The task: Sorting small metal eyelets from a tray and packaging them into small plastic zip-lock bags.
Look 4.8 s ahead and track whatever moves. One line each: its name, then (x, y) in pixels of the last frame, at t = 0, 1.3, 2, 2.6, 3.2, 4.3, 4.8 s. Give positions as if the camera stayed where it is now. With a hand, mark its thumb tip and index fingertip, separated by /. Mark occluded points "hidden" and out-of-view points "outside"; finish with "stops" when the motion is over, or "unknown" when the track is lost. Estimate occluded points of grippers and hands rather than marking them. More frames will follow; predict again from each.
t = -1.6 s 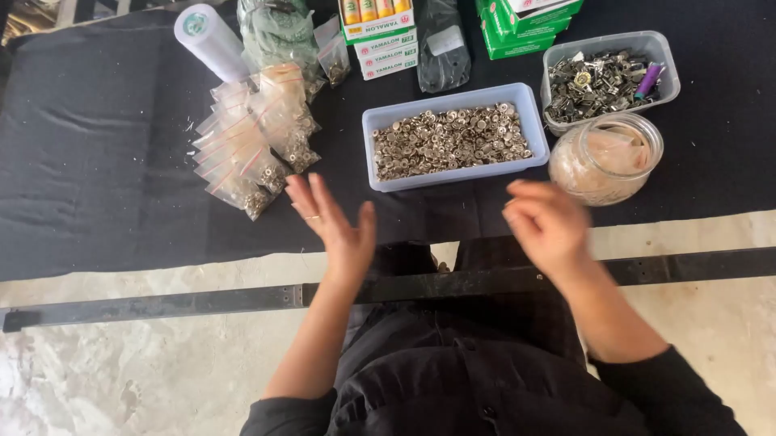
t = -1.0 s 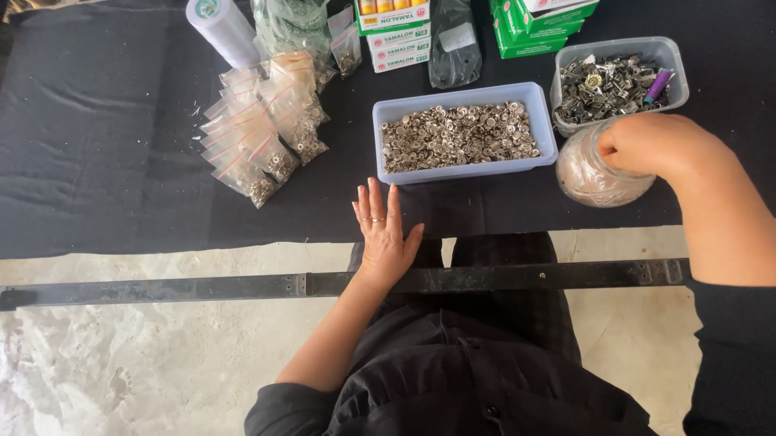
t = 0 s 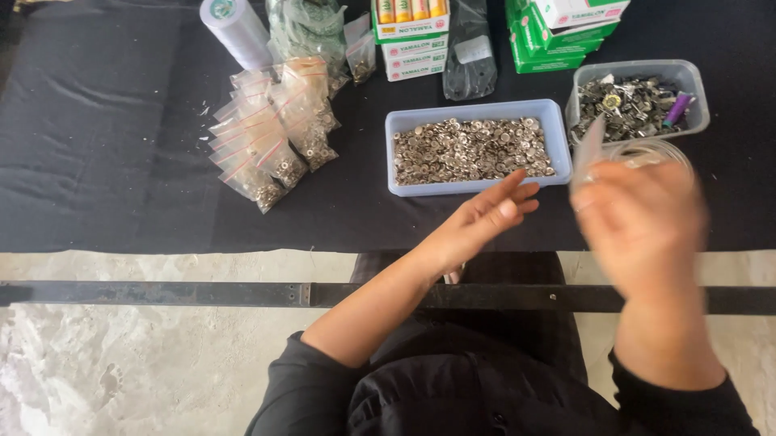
small clear zip-lock bag: (588, 151) (480, 228) (456, 266) (454, 270) (410, 145) (442, 133) (444, 135)
left hand: (511, 207)/(524, 170) (485, 230)/(488, 209) (464, 292)/(481, 262) (453, 291)/(468, 261) (417, 157)/(413, 124) (457, 152)/(443, 116) (455, 153)/(447, 119)
right hand: (584, 185)/(585, 194) (474, 250)/(472, 233) (472, 292)/(462, 287) (407, 182)/(402, 172) (472, 172)/(467, 139) (484, 119)/(480, 115) (471, 124)/(464, 109)

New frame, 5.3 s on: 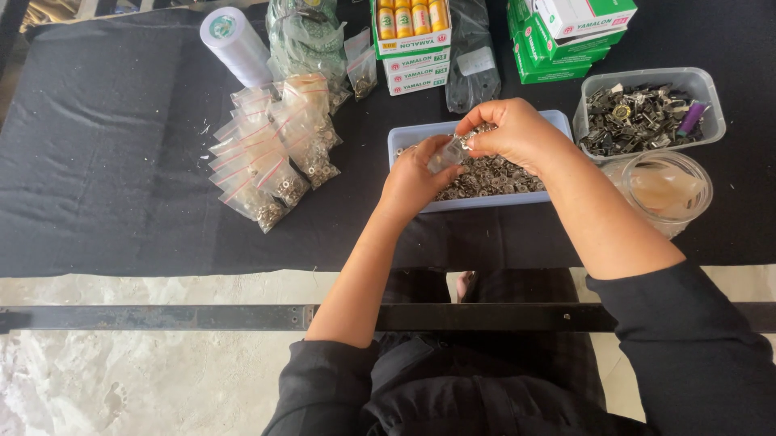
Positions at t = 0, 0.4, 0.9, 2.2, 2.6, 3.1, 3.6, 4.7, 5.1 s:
handful of metal eyelets: hidden hidden hidden hidden hidden hidden hidden (484, 164) (491, 149)
right hand: (471, 145)/(462, 129) (469, 146)/(463, 130) (474, 149)/(463, 133) (469, 149)/(456, 134) (470, 149)/(454, 134) (467, 148)/(451, 133) (465, 147)/(445, 123) (487, 174)/(478, 167) (496, 139)/(485, 133)

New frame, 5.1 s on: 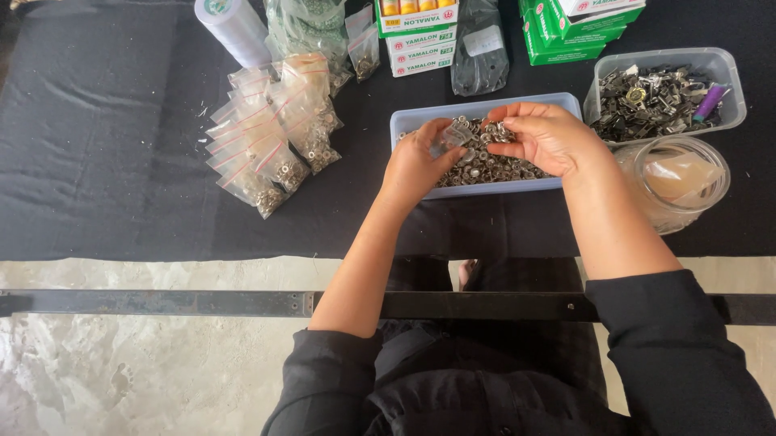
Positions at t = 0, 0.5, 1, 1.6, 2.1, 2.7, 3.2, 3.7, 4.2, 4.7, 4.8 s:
handful of metal eyelets: (497, 133) (483, 119) (481, 116) (482, 120) (465, 122) hidden hidden hidden hidden hidden hidden
handful of metal eyelets: hidden hidden hidden hidden hidden hidden (487, 139) (474, 127) (464, 130) hidden hidden
right hand: (502, 123)/(492, 116) (486, 121)/(477, 104) (474, 127)/(466, 114) (476, 136)/(459, 125) (477, 123)/(441, 105) (491, 166)/(489, 147) (492, 146)/(488, 134) (481, 134)/(472, 120) (473, 135)/(464, 124) (476, 124)/(470, 116) (487, 127)/(481, 120)

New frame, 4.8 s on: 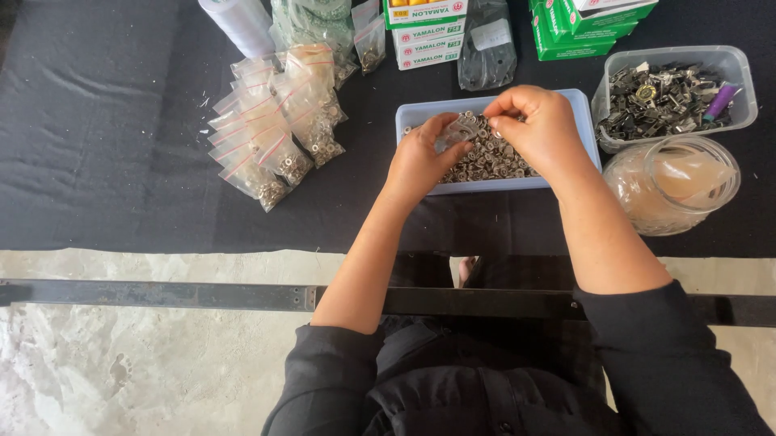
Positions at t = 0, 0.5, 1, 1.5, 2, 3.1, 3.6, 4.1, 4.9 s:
small clear zip-lock bag: (456, 132) (442, 137) (482, 173) (480, 187) (450, 232) (293, 179) stops
left hand: (470, 146)/(456, 117) (416, 114)/(434, 90) (495, 197)/(498, 159) (494, 216)/(496, 199) (441, 232)/(449, 231) (279, 182)/(256, 154) (356, 162)/(341, 131) (438, 190)/(436, 161) (439, 227)/(444, 216)
right hand: (494, 123)/(488, 115) (497, 133)/(492, 121) (489, 154)/(497, 146) (483, 164)/(492, 160) (476, 230)/(473, 212) (555, 247)/(549, 247) unknown

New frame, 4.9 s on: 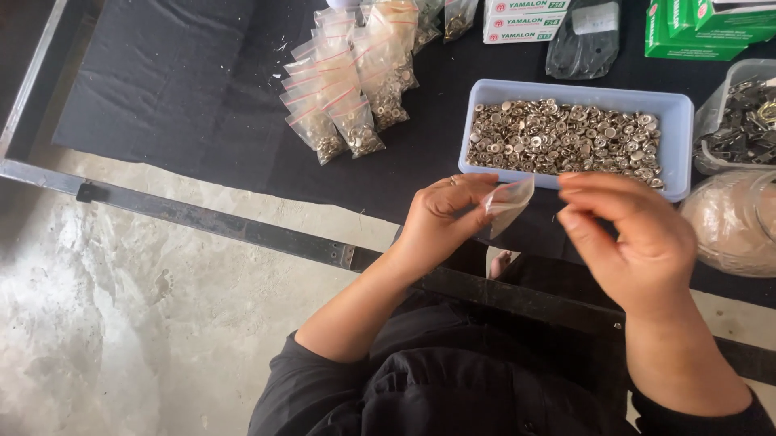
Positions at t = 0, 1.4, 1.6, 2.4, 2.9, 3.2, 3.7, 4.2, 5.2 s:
small clear zip-lock bag: (508, 202) (491, 300) (486, 307) (463, 137) (518, 105) (524, 121) (529, 123) (530, 125) (539, 128)
handful of metal eyelets: hidden hidden hidden hidden hidden hidden (573, 153) (586, 135) (592, 117)
left hand: (495, 207)/(503, 197) (501, 325)/(530, 303) (496, 326)/(529, 304) (465, 143)/(468, 90) (529, 108)/(523, 72) (538, 131)/(532, 90) (547, 150)/(538, 100) (541, 150)/(537, 100) (545, 154)/(547, 105)
right hand: (562, 207)/(566, 197) (523, 335)/(538, 333) (522, 342)/(543, 339) (475, 155)/(478, 141) (548, 154)/(550, 156) (599, 143)/(589, 138) (564, 171)/(568, 146) (574, 146)/(575, 132) (595, 119)/(595, 97)

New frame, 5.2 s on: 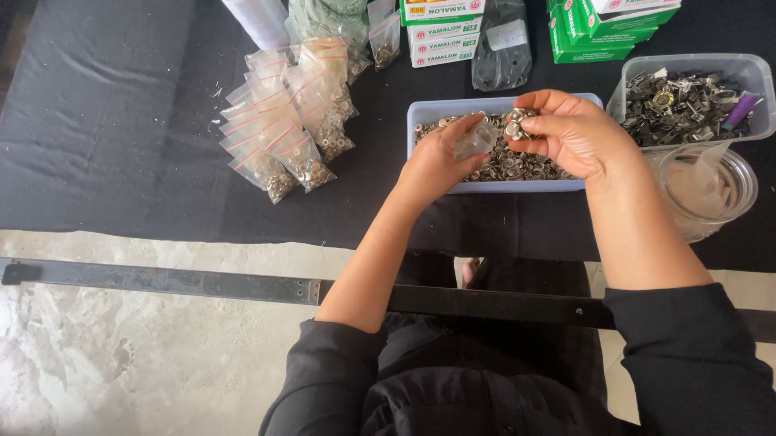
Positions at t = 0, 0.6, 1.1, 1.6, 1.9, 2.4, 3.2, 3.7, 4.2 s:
right hand: (522, 125)/(518, 106) (503, 136)/(499, 121) (504, 139)/(497, 123) (499, 132)/(493, 125) (500, 131)/(488, 123) (507, 129)/(485, 122) (507, 160)/(500, 144) (509, 166)/(503, 157) (514, 145)/(506, 132)

